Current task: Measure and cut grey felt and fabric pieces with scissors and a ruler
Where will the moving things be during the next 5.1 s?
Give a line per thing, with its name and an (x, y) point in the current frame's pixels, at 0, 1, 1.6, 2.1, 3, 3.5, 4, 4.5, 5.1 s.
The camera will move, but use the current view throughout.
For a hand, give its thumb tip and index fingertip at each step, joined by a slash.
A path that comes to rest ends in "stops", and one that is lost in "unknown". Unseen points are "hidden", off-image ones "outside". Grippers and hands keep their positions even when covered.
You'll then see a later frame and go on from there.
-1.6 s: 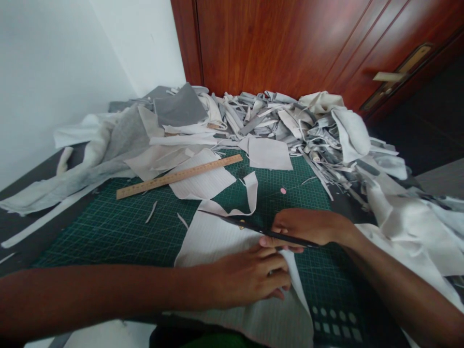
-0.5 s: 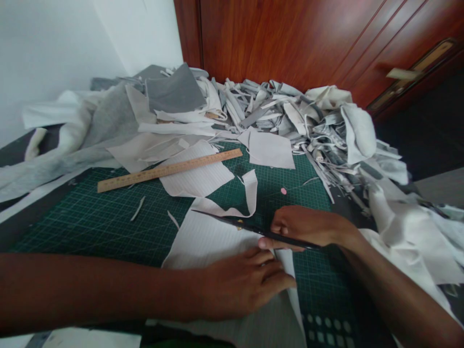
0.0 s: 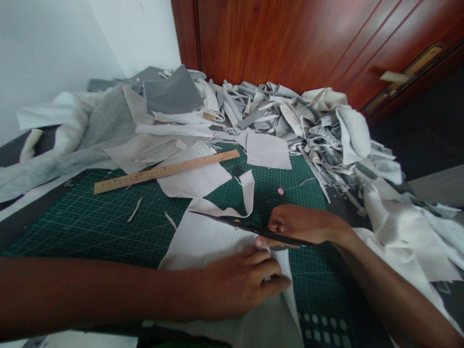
black scissors: (248, 227) (248, 228) (246, 227) (246, 226) (239, 221) (233, 221) (233, 223) (234, 225) (288, 205)
right hand: (257, 243)/(291, 241) (257, 245)/(289, 250) (255, 248)/(287, 250) (255, 247)/(286, 249) (245, 242)/(276, 249) (237, 242)/(272, 247) (239, 244)/(275, 246) (245, 245)/(279, 249) (295, 226)/(329, 230)

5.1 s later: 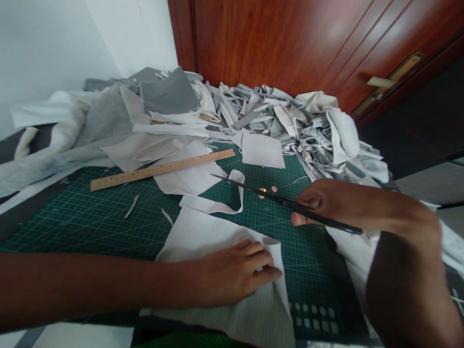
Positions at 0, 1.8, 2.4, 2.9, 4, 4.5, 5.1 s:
black scissors: (279, 200) hidden hidden (381, 130) (359, 156) (329, 156) (327, 158)
large white ribbed fabric piece: (221, 273) (221, 269) (218, 260) (218, 258) (218, 256) (221, 253) (234, 242)
curled white fabric strip: (232, 211) (295, 128) (368, 67) hidden hidden hidden hidden
left hand: (264, 281)/(280, 276) (257, 275)/(278, 275) (255, 276)/(276, 273) (256, 277)/(276, 274) (259, 279)/(274, 275) (251, 266)/(282, 249) (270, 242)/(289, 227)
right hand: (285, 219)/(317, 223) (360, 165)/(385, 182) (401, 133)/(424, 141) (359, 157)/(373, 147) (341, 178)/(348, 181) (321, 175)/(323, 176) (309, 174)/(313, 173)

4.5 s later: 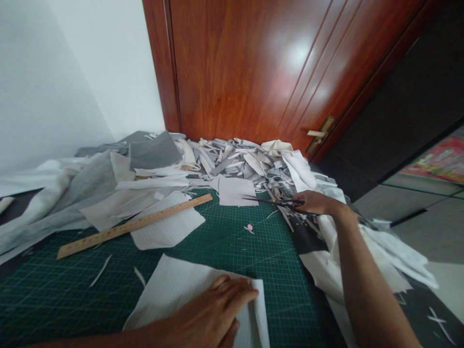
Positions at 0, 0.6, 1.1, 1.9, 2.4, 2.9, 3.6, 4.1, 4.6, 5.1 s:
black scissors: (276, 202) (272, 202) (273, 197) (313, 200) stops
large white ribbed fabric piece: (199, 312) (212, 291) (216, 292) (213, 291) (213, 290) (212, 291) (216, 297) (214, 292) (186, 251) (155, 205)
grey fabric piece with curled white edges: hidden hidden hidden hidden hidden hidden hidden (333, 193) (403, 165) (307, 178)
left hand: (233, 324)/(261, 296) (252, 290)/(268, 269) (258, 283)/(272, 267) (257, 281)/(271, 267) (258, 282)/(271, 267) (259, 284)/(271, 266) (259, 280)/(273, 266) (257, 279)/(267, 262) unknown
right hand: (291, 210)/(294, 210) (282, 210)/(286, 208) (282, 204)/(287, 201) (310, 204)/(315, 202) (342, 181)/(340, 172) (319, 189)/(319, 180) (346, 173)/(348, 170) (321, 188)/(320, 187) (434, 161)/(434, 147) (346, 170)/(348, 167)

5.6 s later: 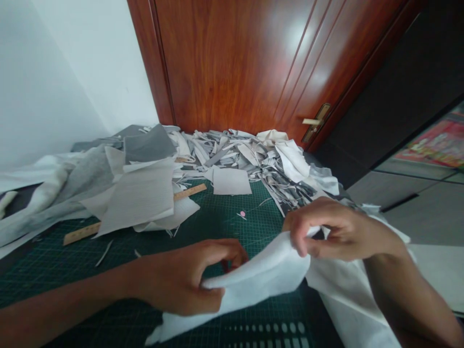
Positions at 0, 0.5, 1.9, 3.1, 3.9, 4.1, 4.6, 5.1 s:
grey fabric piece with curled white edges: (246, 280) (250, 217) (235, 259) (236, 270) (233, 266) (234, 266) (230, 262) (230, 262)
wooden ruler: (141, 212) (141, 212) (141, 212) (141, 212) (141, 212) (141, 212) (141, 212) (158, 206)
left hand: (228, 300)/(236, 282) (216, 221)/(216, 216) (230, 259)/(246, 247) (232, 251)/(246, 242) (228, 257)/(243, 246) (225, 255)/(241, 250) (200, 206)/(209, 197) (194, 195)/(194, 196)
right hand: (296, 253)/(301, 261) (308, 235)/(304, 240) (221, 321)/(215, 319) outside (280, 193)/(276, 188) (279, 197)/(277, 187) (278, 199)/(274, 190) (279, 199)/(274, 190)

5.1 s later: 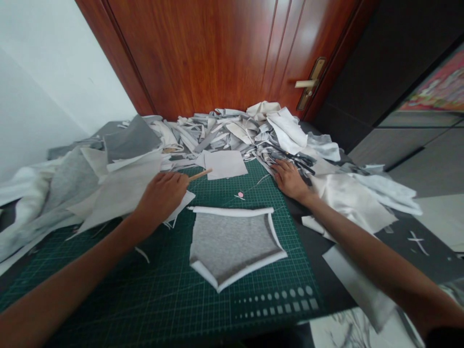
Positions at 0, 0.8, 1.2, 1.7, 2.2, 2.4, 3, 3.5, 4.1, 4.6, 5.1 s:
grey fabric piece with curled white edges: (232, 242) (232, 242) (232, 242) (228, 251) (229, 247) (230, 250) (229, 244) (230, 239) (229, 236) (233, 235) (233, 235)
wooden ruler: (149, 201) (192, 252) (186, 259) (189, 258) (200, 229) (207, 231) (214, 217) (212, 206) (216, 203) stops
left hand: (183, 183)/(184, 186) (225, 241)/(241, 227) (246, 272)/(245, 276) (250, 301)/(266, 281) (247, 288)/(260, 259) (245, 286)/(260, 268) (249, 289)/(261, 267) (250, 292)/(265, 270) (246, 291)/(262, 269) (175, 164)/(178, 164) (173, 151)/(171, 144)
right hand: (276, 174)/(270, 166) (255, 212)/(250, 212) (245, 249)/(242, 240) (238, 243)/(235, 239) (247, 225)/(239, 222) (256, 229)/(249, 228) (257, 217)/(253, 221) (253, 207)/(252, 209) (251, 205)/(244, 203) stops

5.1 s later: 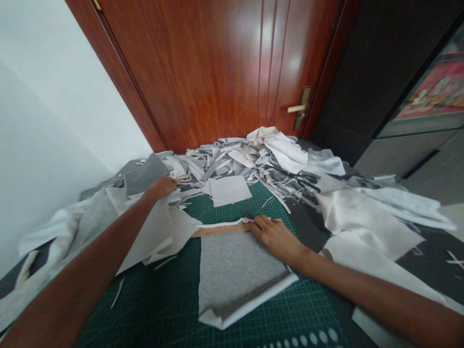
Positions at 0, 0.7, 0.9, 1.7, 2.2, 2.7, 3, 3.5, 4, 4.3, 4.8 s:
large white ribbed fabric piece: (149, 234) (149, 234) (149, 234) (149, 234) (135, 229) (142, 232) stops
wide wooden ruler: hidden (163, 138) (166, 206) (223, 263) (215, 263) (217, 271) (218, 303) (216, 331) (216, 327) stops
long white fabric scrap: hidden hidden hidden (155, 263) (107, 253) (112, 273) stops
white square fabric piece: (176, 232) (176, 232) (176, 232) (176, 232) (158, 232) (165, 243) stops
left hand: (184, 182)/(182, 175) (176, 138)/(163, 134) (216, 189)/(220, 177) (224, 274)/(231, 250) (131, 288)/(155, 260) (242, 269)/(253, 263) (247, 300)/(258, 301) (240, 335)/(265, 332) (251, 328)/(267, 308) (230, 258)/(240, 249) (229, 245)/(244, 234)
right hand: (258, 231)/(250, 227) (257, 231)/(247, 224) (255, 230)/(250, 226) (258, 231)/(251, 227) (257, 231)/(252, 227) (255, 232)/(252, 229) (255, 230)/(254, 229) (255, 231)/(254, 230) (255, 231)/(253, 229) (255, 229)/(255, 230) (267, 198)/(267, 205)

